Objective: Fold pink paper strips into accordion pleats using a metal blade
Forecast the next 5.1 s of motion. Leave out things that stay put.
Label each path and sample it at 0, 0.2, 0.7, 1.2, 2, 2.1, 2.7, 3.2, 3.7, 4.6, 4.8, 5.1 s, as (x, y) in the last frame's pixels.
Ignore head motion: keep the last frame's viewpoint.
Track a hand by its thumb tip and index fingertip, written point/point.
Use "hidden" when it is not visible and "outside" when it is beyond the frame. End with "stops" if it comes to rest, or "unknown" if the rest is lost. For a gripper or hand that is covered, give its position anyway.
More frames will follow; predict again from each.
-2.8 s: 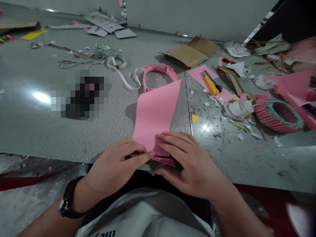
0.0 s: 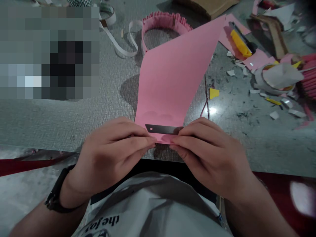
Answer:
pink paper sheet: (168, 86) (168, 85) (165, 88) (167, 87) (172, 89) (171, 89) (163, 91) (163, 92) (162, 94) (163, 91) stops
metal blade: (165, 130) (166, 130) (170, 131) (174, 142) hidden hidden hidden hidden hidden hidden hidden hidden
pleated pink paper strip: (162, 140) (163, 140) (165, 146) (165, 146) (160, 143) (160, 144) (159, 144) (158, 147) (159, 148) (161, 141) stops
left hand: (146, 142)/(156, 143) (147, 141)/(158, 144) (140, 140)/(155, 144) (139, 138)/(152, 144) (149, 140)/(153, 145) (150, 141)/(154, 146) (149, 142)/(156, 146) (153, 143)/(156, 145) (150, 142)/(153, 148) (147, 139)/(156, 142) (148, 137)/(156, 138) (145, 136)/(158, 138)
right hand: (174, 143)/(167, 144) (174, 145)/(169, 144) (187, 133)/(185, 132) (190, 146)/(186, 152) (173, 147)/(164, 145) (174, 147)/(163, 146) (174, 147)/(162, 148) (174, 147)/(161, 148) (175, 146)/(163, 149) (174, 142)/(162, 143) stops

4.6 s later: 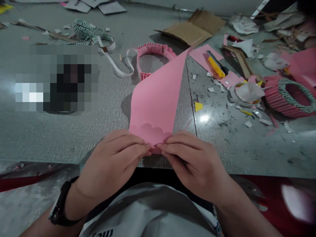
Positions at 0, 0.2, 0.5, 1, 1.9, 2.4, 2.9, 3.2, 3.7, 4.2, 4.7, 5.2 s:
pink paper sheet: (156, 107) (156, 107) (155, 107) (154, 106) (152, 107) (159, 95) (171, 95) (170, 101) (168, 100) (171, 96) stops
pleated pink paper strip: (155, 150) (154, 150) (154, 151) (153, 148) (184, 119) (204, 123) (207, 106) (201, 108) (196, 111) (201, 111) (199, 114) (202, 113)
left hand: (143, 148)/(150, 151) (143, 147)/(150, 148) (141, 146)/(152, 147) (149, 150)/(151, 138) (140, 141)/(141, 132) (147, 129)/(151, 128) unknown
right hand: (167, 151)/(156, 152) (166, 150)/(156, 151) (166, 150)/(154, 153) (168, 146)/(160, 146) (204, 126)/(196, 122) (187, 130)/(185, 116) (179, 95)/(181, 103) (172, 99)/(180, 113) (171, 111)/(177, 121) (172, 114)/(185, 126) (172, 117)/(179, 125) (173, 118)/(179, 123)

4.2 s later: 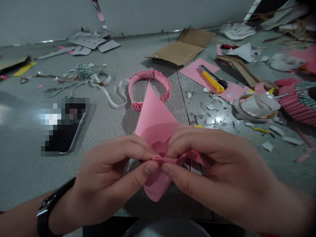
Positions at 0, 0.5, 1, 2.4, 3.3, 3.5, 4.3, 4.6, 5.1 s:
pink paper sheet: (156, 140) (156, 138) (158, 139) (154, 147) (150, 150) (151, 150) (155, 176) (158, 177) (162, 177)
pleated pink paper strip: (193, 157) (191, 159) (194, 159) (187, 165) hidden hidden (181, 151) stops
left hand: (160, 162)/(162, 168) (159, 161)/(157, 166) (159, 168)/(158, 175) (156, 160)/(152, 169) (158, 171)/(158, 178) (163, 179)/(163, 179) (166, 176)/(161, 179) (166, 175)/(152, 184) (169, 179)/(164, 183)
right hand: (158, 165)/(173, 181) (159, 166)/(167, 178) (160, 167)/(167, 177) (158, 165)/(160, 177) (153, 175)/(159, 186) (152, 175)/(160, 185) (156, 175)/(170, 190) (161, 168)/(167, 183) (158, 170)/(169, 182)

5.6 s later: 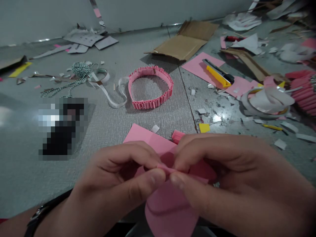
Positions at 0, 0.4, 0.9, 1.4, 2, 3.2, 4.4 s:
pink paper sheet: (167, 182) (161, 191) (157, 195) (161, 192) (171, 159) (143, 148) (133, 181)
left hand: (169, 174)/(166, 188) (168, 168)/(163, 181) (166, 168)/(160, 183) (159, 163)/(155, 178) (150, 149)/(146, 166) (124, 147)/(125, 164) (148, 166)/(149, 178)
right hand: (166, 174)/(180, 196) (162, 170)/(170, 190) (162, 165)/(170, 183) (170, 155)/(177, 172) (207, 108)/(207, 126) (168, 150)/(170, 126) (157, 174)/(154, 185)

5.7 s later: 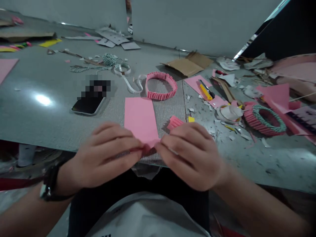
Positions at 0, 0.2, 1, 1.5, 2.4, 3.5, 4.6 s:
pink paper sheet: (141, 124) (140, 134) (145, 118) (145, 119) (144, 118) (142, 126) (138, 118)
left hand: (135, 150)/(138, 161) (119, 167)/(125, 175) (125, 163)/(133, 152) (126, 160)/(137, 152) (124, 161)/(133, 152) (127, 159)/(132, 154) (123, 156)/(133, 151)
right hand: (161, 150)/(156, 156) (149, 181)/(140, 175) (119, 182)/(133, 148) (152, 167)/(159, 146) (126, 177)/(132, 147) (140, 177)/(141, 152) (149, 170)/(152, 146)

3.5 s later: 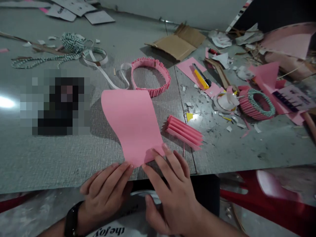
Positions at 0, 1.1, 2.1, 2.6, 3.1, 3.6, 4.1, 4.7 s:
pink paper sheet: (135, 127) (134, 124) (135, 141) (142, 146) hidden (170, 185) (162, 171) (171, 185)
metal blade: (203, 143) (203, 143) (204, 139) (219, 155) (222, 172) (233, 127) (166, 111) (162, 116)
pleated pink paper strip: (184, 133) (184, 133) (219, 121) (222, 126) stops
left hand: (127, 175)/(131, 168) (122, 172)/(132, 166) (122, 177)/(129, 185) (132, 184)/(140, 194) (134, 153)/(123, 131) (158, 113)/(154, 104) (152, 116)/(153, 106) (49, 106)/(41, 92)
right hand: (146, 196)/(141, 167) (155, 187)/(153, 157) (206, 134)/(200, 130) (209, 169)/(217, 157) (227, 169)/(228, 174) (230, 129)/(231, 129) (164, 111)/(170, 111) (160, 117)/(163, 113)

